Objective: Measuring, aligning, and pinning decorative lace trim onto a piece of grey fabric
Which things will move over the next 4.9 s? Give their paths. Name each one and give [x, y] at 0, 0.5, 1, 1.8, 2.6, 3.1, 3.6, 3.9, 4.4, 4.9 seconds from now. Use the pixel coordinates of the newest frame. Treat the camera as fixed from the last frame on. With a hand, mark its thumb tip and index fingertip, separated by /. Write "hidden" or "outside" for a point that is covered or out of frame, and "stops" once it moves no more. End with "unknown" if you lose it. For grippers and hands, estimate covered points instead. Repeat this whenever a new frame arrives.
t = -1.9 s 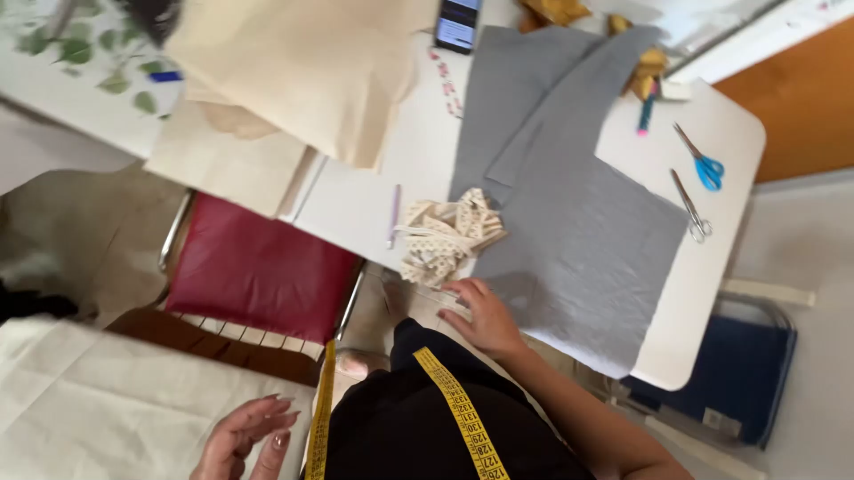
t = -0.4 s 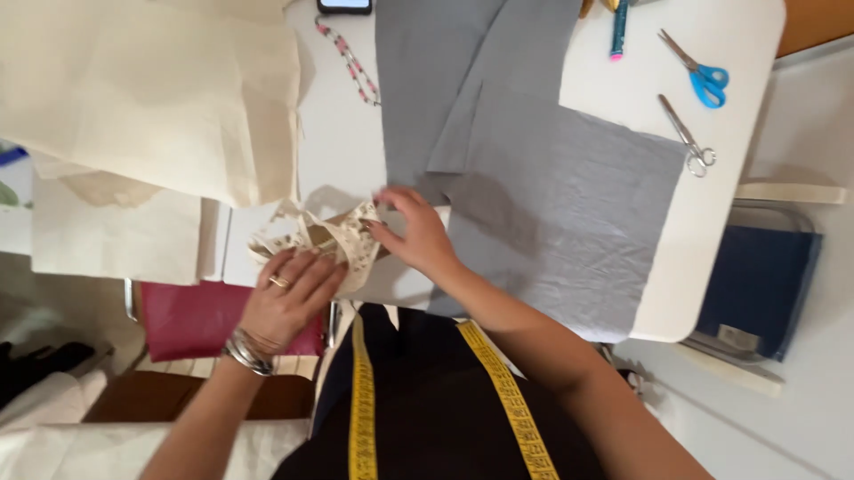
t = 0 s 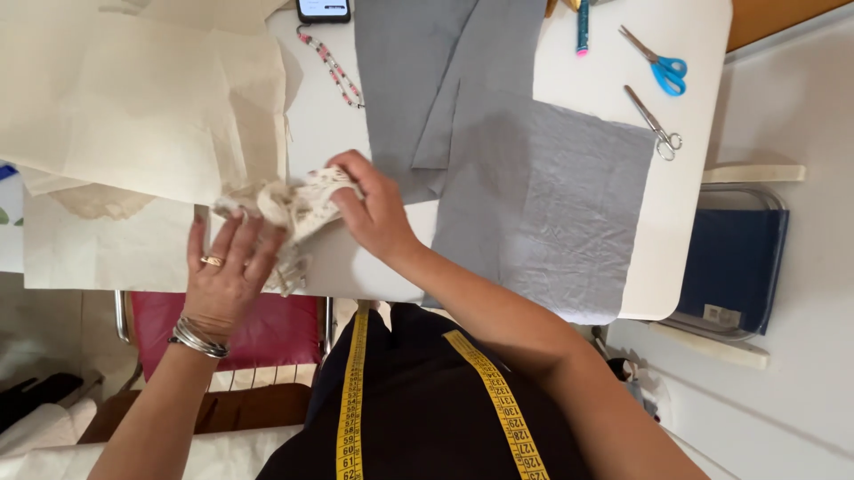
cream lace trim: [304, 204] [467, 105] [612, 270] [533, 231] [763, 171] [558, 193] [597, 199] [541, 261] [540, 226] [545, 218]
card wound with gold and white trim: [260, 220] [305, 215] stops
left hand: [280, 255]/[280, 229] [370, 239]/[274, 149] [449, 317]/[469, 252] [456, 227]/[442, 220] [772, 195]/[768, 69] unknown
right hand: [333, 190]/[322, 174] [728, 90]/[715, 81] outside/[836, 255] [619, 243]/[622, 240] [727, 263]/[697, 238] outside unknown

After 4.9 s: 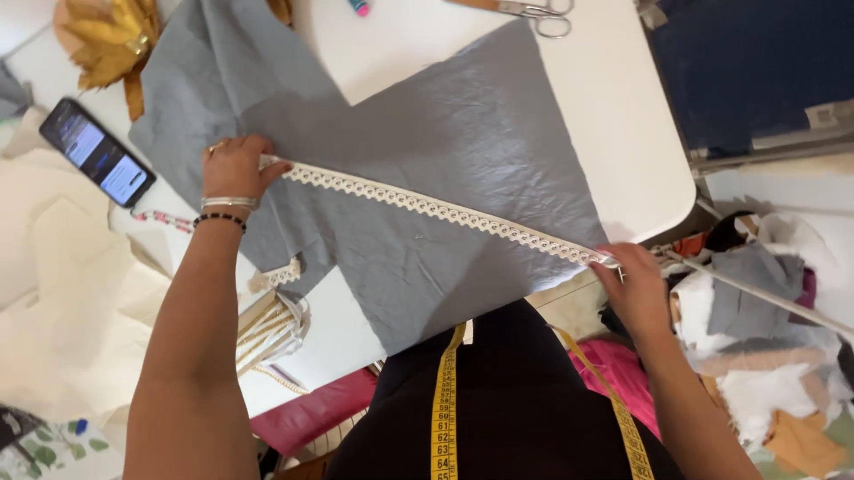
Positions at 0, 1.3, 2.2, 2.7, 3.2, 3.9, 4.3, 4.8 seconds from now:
cream lace trim: [440, 209] [436, 215] [402, 180] [411, 178] [406, 178] [414, 182] [410, 182] [431, 196]
grey fabric piece: [380, 167] [380, 167] [380, 167] [368, 137] stops
left hand: [286, 166]/[265, 154] [276, 155]/[272, 151] [240, 145]/[230, 142] [241, 146]/[228, 145] [236, 145]/[225, 141] [226, 149]/[229, 141] [227, 148]/[223, 140] [215, 178]/[209, 176]
right hand: [596, 263]/[602, 248] [593, 264]/[620, 282] [576, 248]/[590, 239] [615, 220]/[613, 214] [606, 212]/[612, 211] [606, 215]/[615, 213] [605, 214]/[614, 213] [672, 218]/[676, 217]

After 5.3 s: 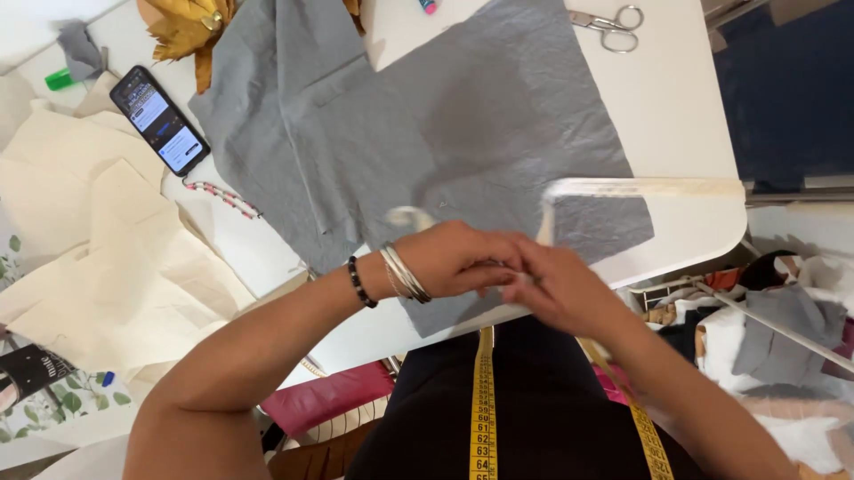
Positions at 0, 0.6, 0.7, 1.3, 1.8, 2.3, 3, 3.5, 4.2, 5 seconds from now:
cream lace trim: [554, 213] [484, 238] [466, 213] [441, 176] [426, 173] [426, 168] [435, 177] [463, 176] [471, 175] [462, 178]
left hand: [506, 282]/[505, 279] [339, 218]/[345, 215] [329, 185]/[332, 179] [312, 123]/[305, 129] [296, 127]/[292, 128] [328, 141]/[327, 129] [355, 156]/[317, 124] [360, 142]/[309, 120] [365, 141]/[311, 118] [366, 148]/[300, 122]
right hand: [509, 300]/[498, 239] [630, 266]/[622, 254] [604, 256]/[598, 245] [560, 221]/[560, 221] [546, 214]/[547, 211] [541, 210]/[543, 210] [551, 215]/[553, 211] [648, 234]/[653, 233] [660, 231]/[675, 228] [663, 262]/[639, 232]

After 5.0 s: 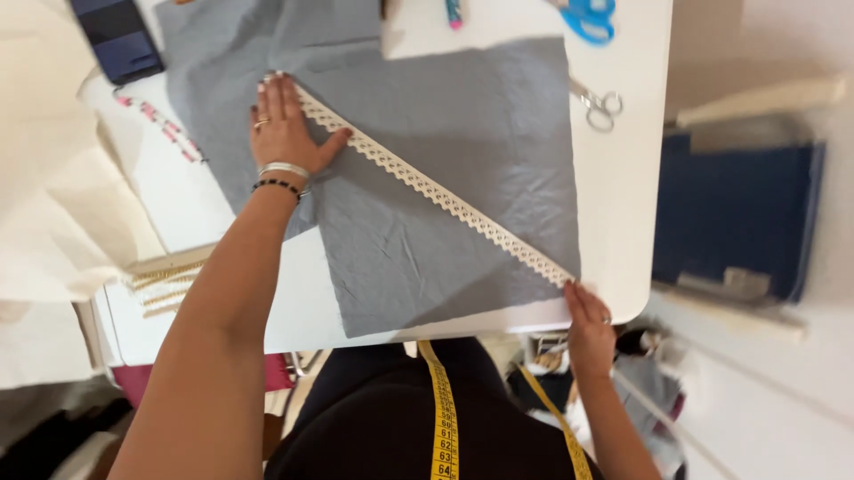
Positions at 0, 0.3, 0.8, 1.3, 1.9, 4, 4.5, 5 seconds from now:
cream lace trim: [434, 191] [439, 185] [439, 178] [438, 181] [441, 176] [443, 205] stops
thin white ribbon: hidden hidden hidden hidden hidden hidden [428, 413] [434, 215]
left hand: [349, 131]/[283, 79] [342, 133]/[274, 76] [342, 130]/[268, 70] [341, 126]/[269, 69] [270, 80]/[214, 44] outside [348, 395]/[387, 388] [307, 138]/[308, 147]
right hand: [580, 315]/[569, 284] [586, 335]/[564, 289] [575, 331]/[554, 288] [566, 315]/[556, 284] [579, 315]/[566, 286] unknown

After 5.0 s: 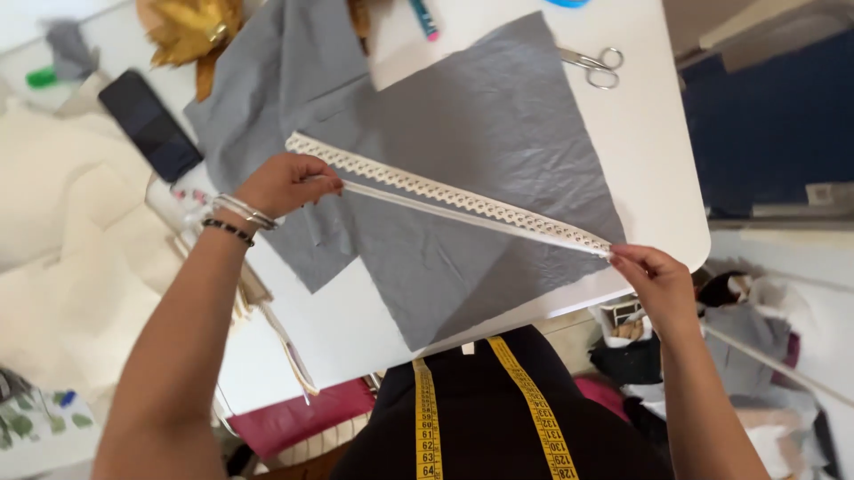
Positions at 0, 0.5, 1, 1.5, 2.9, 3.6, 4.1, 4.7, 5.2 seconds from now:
thin white ribbon: [467, 217] [480, 195] [476, 182] [483, 166] [478, 164] [459, 155] [460, 152] [460, 144] [470, 145]
left hand: [335, 182]/[338, 189] [336, 145]/[330, 144] [312, 125]/[305, 129] [317, 113]/[309, 116] [316, 118]/[309, 119] [315, 110]/[308, 112] [316, 99]/[307, 107] [319, 86]/[309, 94] [320, 81]/[307, 86]
right hand: [617, 260]/[616, 249] [629, 242]/[625, 234] [644, 232]/[632, 227] [662, 216]/[640, 215] [648, 209]/[649, 208] [645, 212]/[625, 212] [644, 213]/[628, 213] [650, 222]/[631, 212] [651, 217]/[633, 213]

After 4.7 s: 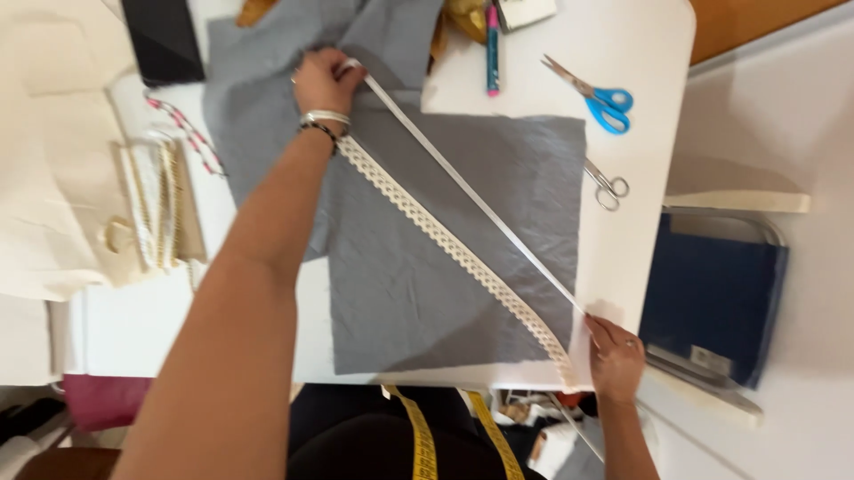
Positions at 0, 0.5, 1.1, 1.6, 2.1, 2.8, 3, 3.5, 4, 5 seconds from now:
cream lace trim: [456, 249] [456, 249] [456, 249] [456, 249] [456, 249] [456, 249] [456, 249] [456, 249] [456, 249] [434, 239]
thin white ribbon: [467, 191] [475, 195] [486, 204] [493, 202] [485, 200] stops
left hand: [362, 71]/[349, 72] [366, 67]/[351, 65] [412, 173]/[434, 134] [427, 180]/[434, 133] [360, 171]/[366, 135] [305, 468]/[299, 446] outside outside/[313, 473] [413, 306]/[407, 266] [525, 381]/[552, 342]
right hand: [598, 333]/[587, 317] [600, 329]/[588, 319] [611, 322]/[602, 313] [620, 316]/[609, 308] [630, 352]/[632, 338] [556, 448]/[555, 437] [528, 476]/[527, 464] outside/[534, 469] [567, 404]/[572, 392] [573, 369]/[578, 367]

